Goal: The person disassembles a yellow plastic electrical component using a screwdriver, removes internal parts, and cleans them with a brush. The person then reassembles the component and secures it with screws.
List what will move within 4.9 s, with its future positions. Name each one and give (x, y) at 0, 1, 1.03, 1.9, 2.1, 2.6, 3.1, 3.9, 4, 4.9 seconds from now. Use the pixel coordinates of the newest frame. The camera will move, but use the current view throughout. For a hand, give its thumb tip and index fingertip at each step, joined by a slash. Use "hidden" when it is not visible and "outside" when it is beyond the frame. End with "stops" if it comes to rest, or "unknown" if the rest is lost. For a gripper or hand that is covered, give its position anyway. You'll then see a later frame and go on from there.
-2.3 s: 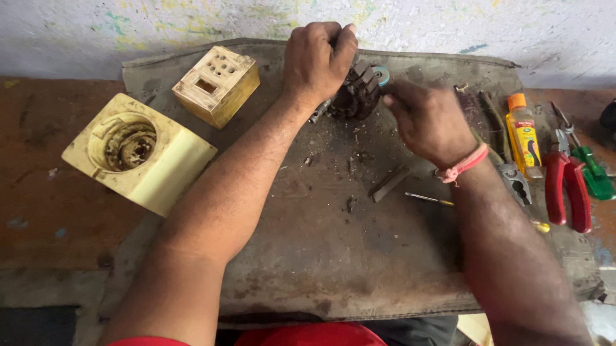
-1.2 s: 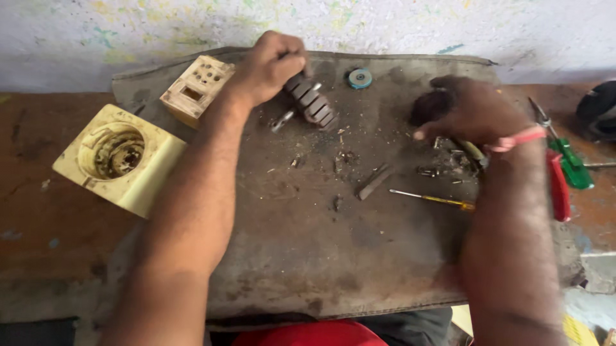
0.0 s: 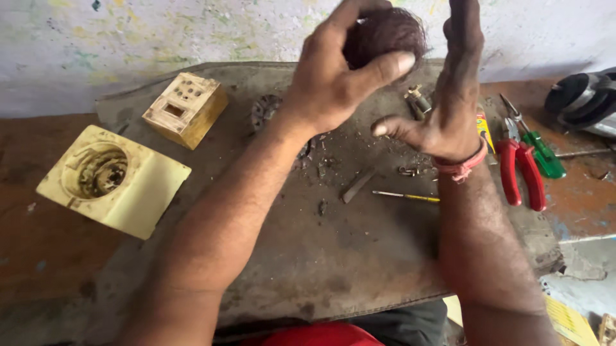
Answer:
ball of dark copper wire: (385, 40) outside outside (388, 20) (404, 19) (368, 97) (375, 73) (380, 15) (382, 14) (383, 50)
left hand: (407, 66)/(396, 19) outside outside outside/(380, 0) outside (375, 119)/(375, 85) (367, 102)/(385, 71) (375, 12)/(378, 5) (387, 19)/(382, 9) (354, 42)/(385, 44)
right hand: (375, 120)/(455, 10) (498, 37)/outside (486, 46)/outside (407, 93)/(392, 68) (405, 148)/(366, 54) (436, 62)/(433, 74) (389, 92)/(386, 92) (545, 42)/(510, 14) (530, 73)/outside (410, 87)/(407, 83)

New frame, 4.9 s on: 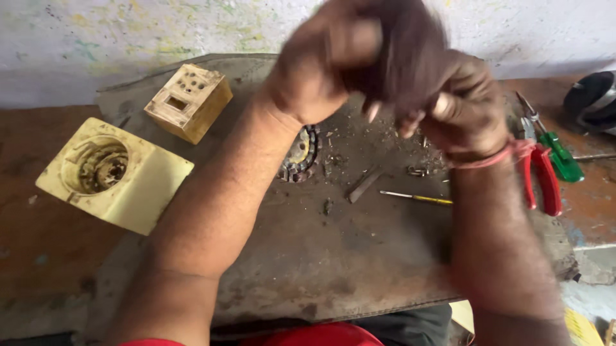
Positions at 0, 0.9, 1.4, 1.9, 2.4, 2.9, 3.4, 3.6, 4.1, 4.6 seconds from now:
ball of dark copper wire: (404, 56) (365, 16) (400, 46) (415, 116) (419, 43) (431, 91) (398, 78) (398, 62) (424, 71) (411, 75)
left hand: (375, 50)/(407, 50) (398, 10)/outside (414, 61)/(401, 1) (413, 143)/(435, 99) (432, 68)/outside (406, 89)/(432, 64) (392, 95)/(404, 43) (405, 87)/(394, 27) (429, 122)/(437, 14) (410, 106)/(407, 75)
right hand: (430, 94)/(427, 90) (437, 101)/(441, 98) (469, 81)/(479, 74) (457, 98)/(471, 72) (463, 93)/(475, 9) (425, 107)/(411, 103) (420, 90)/(411, 59) (381, 111)/(407, 38) (441, 81)/(408, 57) (492, 85)/outside

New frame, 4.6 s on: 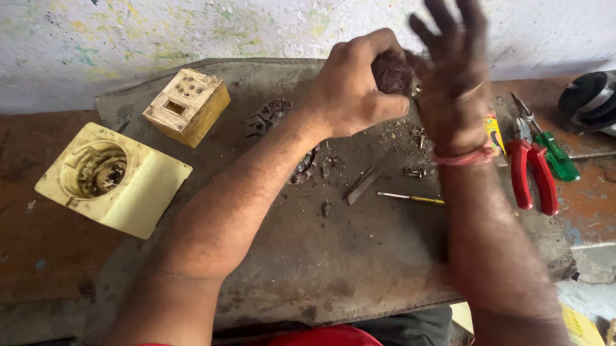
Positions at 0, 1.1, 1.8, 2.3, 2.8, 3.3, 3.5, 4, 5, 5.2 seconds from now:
round slotted metal motor stator: (279, 130) (279, 130) (279, 130) (279, 130) (279, 130) (279, 130) (279, 130) (264, 148) (355, 88) (335, 100)
ball of dark copper wire: (393, 75) (385, 63) (385, 97) (393, 87) (375, 96) (395, 112) stops
small yellow socket box: (187, 107) (187, 107) (187, 107) (187, 107) (187, 107) (193, 94) (187, 40) (216, 80) (298, 139) (295, 154)
left hand: (396, 107)/(393, 75) (417, 80)/(404, 25) (395, 95)/(408, 27) (372, 25)/(346, 64) (208, 15)/outside (208, 105)/(157, 37) (218, 72)/(137, 4) (238, 96)/(180, 43) (314, 154)/(279, 93) (321, 157)/(280, 96)
right hand: (474, 84)/outside (364, 112)/(409, 32) (338, 140)/(392, 36) (368, 86)/(386, 72) (366, 121)/(370, 70) (355, 102)/(376, 45) (312, 168)/(331, 54) (261, 203)/(266, 93) (343, 120)/(387, 35) (502, 90)/(512, 81)

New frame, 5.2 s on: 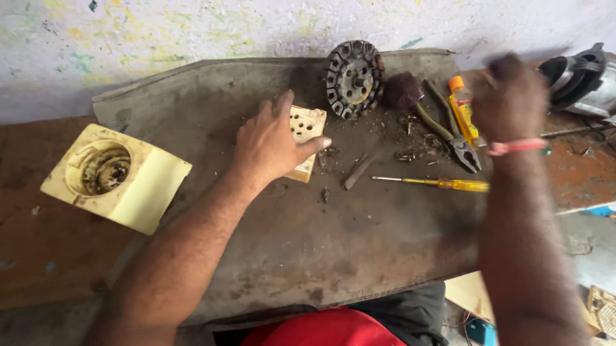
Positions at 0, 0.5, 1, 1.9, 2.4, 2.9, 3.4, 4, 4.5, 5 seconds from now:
small yellow socket box: (303, 139) (312, 148) (317, 148) (315, 148) (315, 148) (318, 150) (317, 152) (317, 155) (318, 155) (317, 174)
yellow tester screwdriver: (448, 184) (448, 184) (448, 184) (376, 118) (365, 115) (334, 172) (332, 158) (325, 172) (344, 142) (358, 124)
green-handled screwdriver: (540, 127) (554, 114) (531, 133) stops
left hand: (324, 144)/(285, 89) (314, 133)/(295, 112) (323, 136)/(314, 102) (347, 166)/(352, 155) (342, 168)/(344, 158) (342, 175)/(338, 167) (340, 175)/(343, 169) (338, 171)/(340, 168) (345, 178)/(340, 166) (356, 165)/(342, 150)
right hand: (482, 81)/(490, 72) (557, 135)/(561, 129) (483, 194)/(481, 169) (381, 115)/(374, 88) (365, 126)/(368, 87) (403, 90)/(384, 149) (344, 101)/(335, 111) (334, 89)/(330, 133) (372, 70)/(366, 130) (440, 77)/(373, 59)

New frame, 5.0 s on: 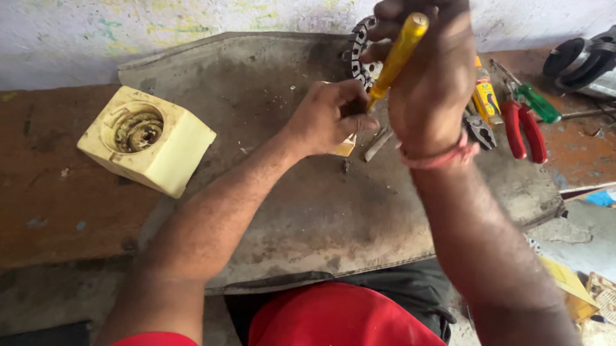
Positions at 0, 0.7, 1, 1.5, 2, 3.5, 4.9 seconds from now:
small yellow socket box: (341, 130) (344, 115) (345, 117) (347, 117) (346, 112) (350, 97) (346, 96)
yellow tester screwdriver: (393, 64) (391, 53) (390, 55) (399, 58) (440, 42) (373, 111) (368, 111)
left hand: (376, 124)/(362, 112) (373, 122)/(369, 110) (373, 127)/(356, 110) (372, 128)/(364, 99) (349, 138)/(356, 127) (359, 137)/(354, 121) (362, 140)/(352, 127)
right hand: (478, 9)/(409, 2) (437, 17)/(372, 34) (418, 45)/(394, 41) (387, 71)/(399, 46) (422, 56)/(437, 40) (367, 119)/(369, 97) (366, 121)/(371, 103)

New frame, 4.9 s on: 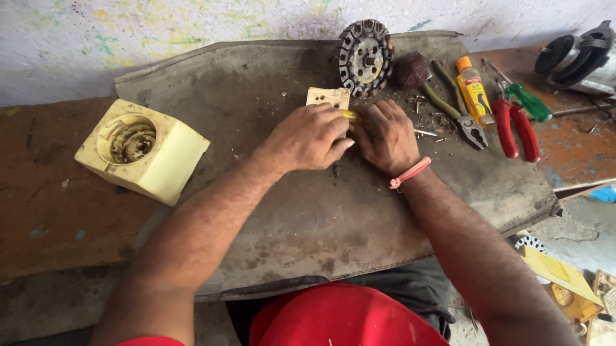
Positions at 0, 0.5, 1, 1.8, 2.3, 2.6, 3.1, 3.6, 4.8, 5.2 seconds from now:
small yellow socket box: (328, 104) (327, 104) (326, 104) (325, 117) (325, 117) (321, 127) (324, 126) (320, 124) (313, 139) (313, 141)
yellow tester screwdriver: (356, 117) (355, 118) (355, 117) (358, 118) (365, 107) (444, 72) (431, 100) (434, 93) (372, 45) (367, 43)
left hand: (351, 145)/(340, 133) (351, 150)/(338, 135) (349, 149)/(335, 136) (340, 132)/(335, 129) (280, 119)/(281, 108) (302, 138)/(325, 116) (294, 152)/(315, 129) (327, 151)/(325, 87) (352, 99)/(350, 94) (353, 100)/(348, 95)
right hand: (354, 127)/(357, 109) (354, 128)/(358, 111) (352, 129)/(357, 111) (353, 128)/(357, 110) (366, 114)/(369, 95) (424, 70)/(443, 60) (416, 103)/(433, 93) (418, 96)/(436, 88) (377, 47)/(388, 15) (372, 45)/(374, 28)

